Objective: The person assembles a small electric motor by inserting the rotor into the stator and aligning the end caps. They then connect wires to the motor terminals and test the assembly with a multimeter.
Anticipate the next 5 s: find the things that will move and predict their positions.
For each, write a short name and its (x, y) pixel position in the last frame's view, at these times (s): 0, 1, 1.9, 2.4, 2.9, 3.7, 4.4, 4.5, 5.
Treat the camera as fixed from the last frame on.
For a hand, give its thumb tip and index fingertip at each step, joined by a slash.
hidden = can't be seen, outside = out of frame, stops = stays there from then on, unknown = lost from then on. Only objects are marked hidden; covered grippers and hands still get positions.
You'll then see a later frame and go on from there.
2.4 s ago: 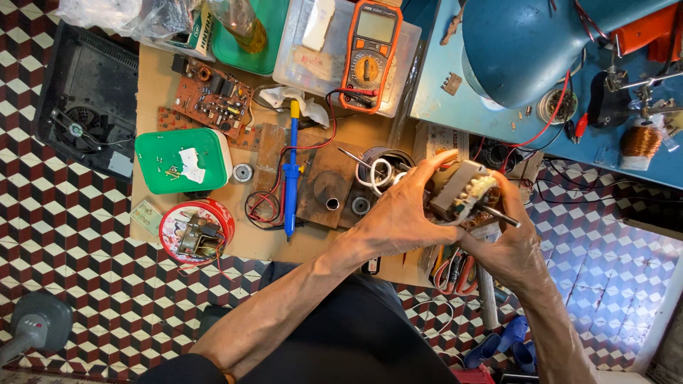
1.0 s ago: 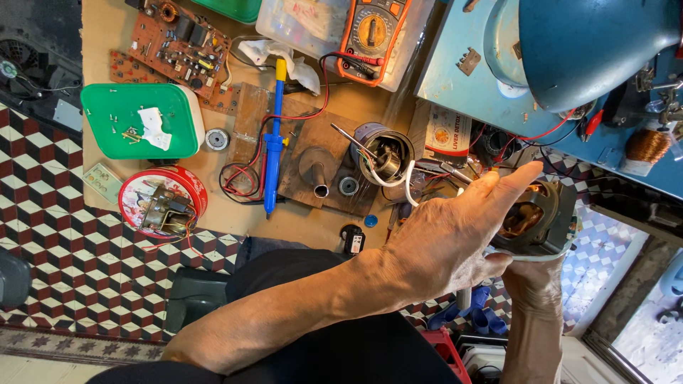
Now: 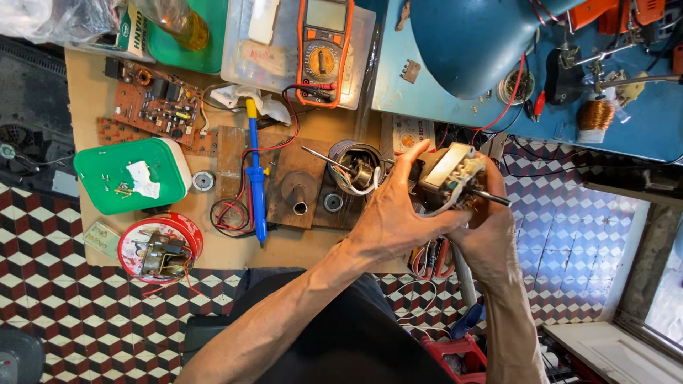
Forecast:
small electric motor with steel shaft and white cable: (448, 179) (451, 162) (448, 161) (445, 152) (443, 149) (456, 158) (445, 168) (450, 172) (462, 191)
left hand: (461, 221)/(424, 142) (441, 190)/(418, 145) (433, 120)/(416, 154) (421, 147)/(433, 134) (443, 188)/(428, 112) (435, 159)/(436, 134) (430, 172)/(435, 143) (437, 181)/(439, 146) (448, 225)/(455, 155)
right hand: (430, 216)/(472, 158) (429, 204)/(508, 154) (487, 177)/(478, 129) (479, 159)/(447, 144) (475, 163)/(457, 142) (472, 187)/(488, 141) (447, 201)/(480, 148) (449, 214)/(474, 149) (459, 237)/(476, 169)

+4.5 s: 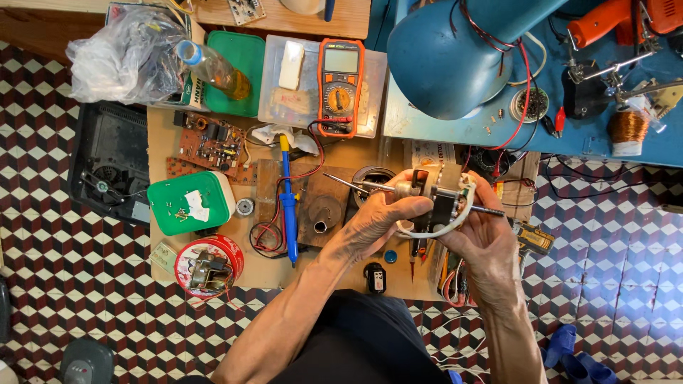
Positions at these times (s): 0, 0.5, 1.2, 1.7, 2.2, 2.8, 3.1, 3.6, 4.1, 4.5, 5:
small electric motor with steel shaft and white cable: (439, 196) (445, 212) (444, 218) (437, 212) (426, 208) (421, 200) (422, 200) (420, 192) (407, 186) stops
left hand: (422, 204)/(433, 175) (426, 241)/(439, 181) (429, 249)/(432, 189) (416, 240)/(418, 188) (407, 225)/(418, 191) (403, 204)/(414, 206) (404, 206)/(414, 206) (398, 195)/(410, 197) (383, 181)/(400, 186) (382, 183)/(402, 185) (396, 202)/(409, 196)
right hand: (436, 233)/(463, 176) (443, 253)/(465, 193) (446, 256)/(462, 205) (440, 244)/(450, 209) (429, 235)/(428, 215) (434, 208)/(426, 202) (436, 208)/(426, 204) (431, 200)/(425, 199) (425, 178)/(418, 182) (422, 178)/(414, 186) (430, 184)/(419, 187)

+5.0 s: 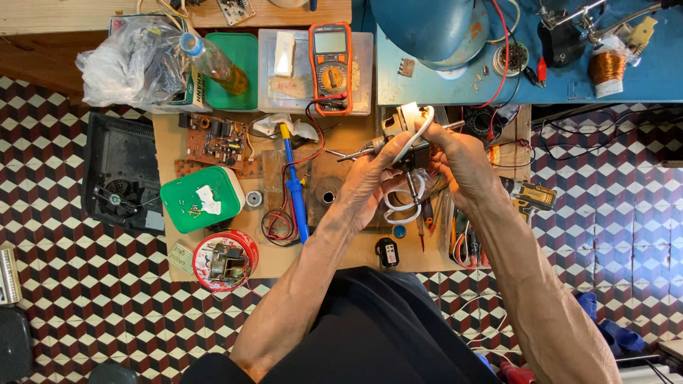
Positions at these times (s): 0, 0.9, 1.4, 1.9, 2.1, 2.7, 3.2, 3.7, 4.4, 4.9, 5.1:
small electric motor with steel shaft and white cable: (408, 135) (418, 140) (424, 145) (394, 138) (372, 140) (319, 171) (351, 188) (400, 189) (405, 168) (400, 158) (401, 156)
left hand: (397, 141)/(408, 144) (416, 157)/(410, 123) (419, 184)/(406, 118) (368, 145)/(388, 138) (337, 139)/(367, 133) (273, 162)/(324, 149) (328, 183)/(355, 170) (377, 191)/(390, 169) (385, 158)/(404, 178) (384, 135)/(400, 167) (383, 138)/(400, 164)
right hand: (426, 125)/(417, 138) (443, 149)/(431, 128) (436, 176)/(445, 118) (389, 165)/(417, 109) (360, 168)/(401, 105) (375, 191)/(395, 136) (350, 227)/(352, 150) (386, 227)/(407, 158) (400, 202)/(405, 142) (400, 183)/(407, 134) (401, 179)/(402, 138)

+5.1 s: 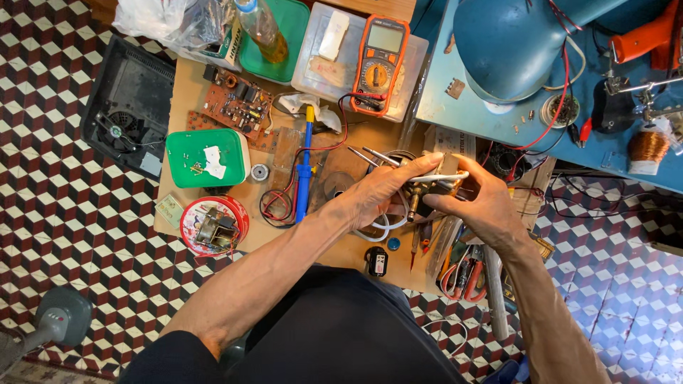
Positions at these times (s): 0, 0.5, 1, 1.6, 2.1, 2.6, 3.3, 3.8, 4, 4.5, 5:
small electric motor with steel shaft and white cable: (438, 178) (434, 173) (438, 179) (441, 182) (434, 184) (430, 185) (432, 186) (439, 181) (439, 181) (454, 192) (444, 197)
left hand: (428, 156)/(433, 186) (430, 153)/(434, 178) (428, 155)/(441, 176) (432, 172)/(439, 184) (418, 185)/(427, 182) (420, 189)/(423, 188) (418, 198)/(425, 188) (418, 175)/(431, 191) (414, 169)/(442, 186) (410, 164)/(472, 187) (397, 166)/(468, 196)
right hand: (430, 201)/(440, 159) (434, 192)/(440, 157) (433, 194)/(441, 164) (428, 211)/(448, 154) (415, 217)/(444, 159) (415, 219)/(443, 159) (415, 223)/(442, 161) (423, 218)/(446, 156) (428, 210)/(460, 135) (555, 252)/(560, 179) (480, 271)/(480, 179)

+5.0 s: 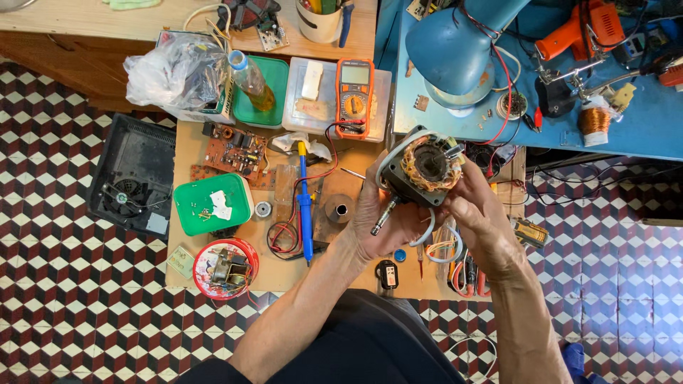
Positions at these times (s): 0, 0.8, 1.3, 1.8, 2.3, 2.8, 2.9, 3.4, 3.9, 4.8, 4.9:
small electric motor with steel shaft and white cable: (420, 170) (449, 171) (453, 166) (454, 157) (453, 150) (447, 160) (444, 170) (414, 170) (406, 142) (381, 149) (382, 148)
left hand: (378, 154)/(439, 167) (454, 201)/(434, 142) (461, 196)/(431, 135) (463, 190)/(432, 131) (466, 187)/(434, 132) (441, 225)/(409, 135) (410, 219)/(403, 147) (409, 162)/(410, 157) (389, 132)/(413, 143) (364, 129)/(391, 142) (363, 126)/(396, 136)
right hand: (458, 207)/(446, 155) (445, 222)/(508, 177) (449, 202)/(494, 154) (456, 196)/(506, 181) (462, 194)/(509, 169) (454, 199)/(492, 172) (454, 205)/(491, 174) (423, 195)/(445, 165) (433, 172)/(454, 147) (356, 193)/(363, 163) (357, 196)/(365, 170)

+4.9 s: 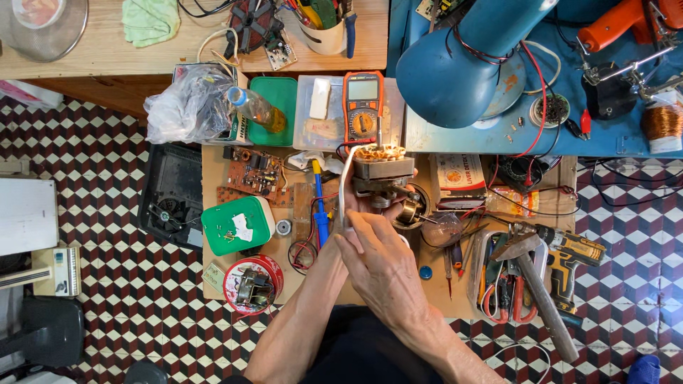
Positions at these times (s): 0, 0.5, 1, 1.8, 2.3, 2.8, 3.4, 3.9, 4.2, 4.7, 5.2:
small electric motor with steel shaft and white cable: (382, 174) (394, 177) (418, 186) (422, 191) (421, 193) (427, 203) (436, 197) (435, 202) (415, 201) (419, 219) (437, 218)
left hand: (359, 152)/(399, 158) (363, 161)/(402, 165) (393, 163)/(416, 178) (404, 166)/(423, 191) (400, 173)/(420, 201) (431, 215)/(427, 190) (396, 201)/(408, 176) (395, 190)/(427, 173) (378, 181)/(413, 189) (389, 200)/(422, 185) (425, 181)/(442, 218)
right hand: (342, 243)/(351, 214) (403, 212)/(416, 168) (414, 201)/(429, 167) (425, 208)/(442, 175) (427, 218)/(446, 187) (436, 228)/(462, 206) (451, 217)/(471, 194) (440, 229)/(469, 212) (442, 241)/(462, 213) (460, 190)/(457, 183) (474, 187)/(466, 189)

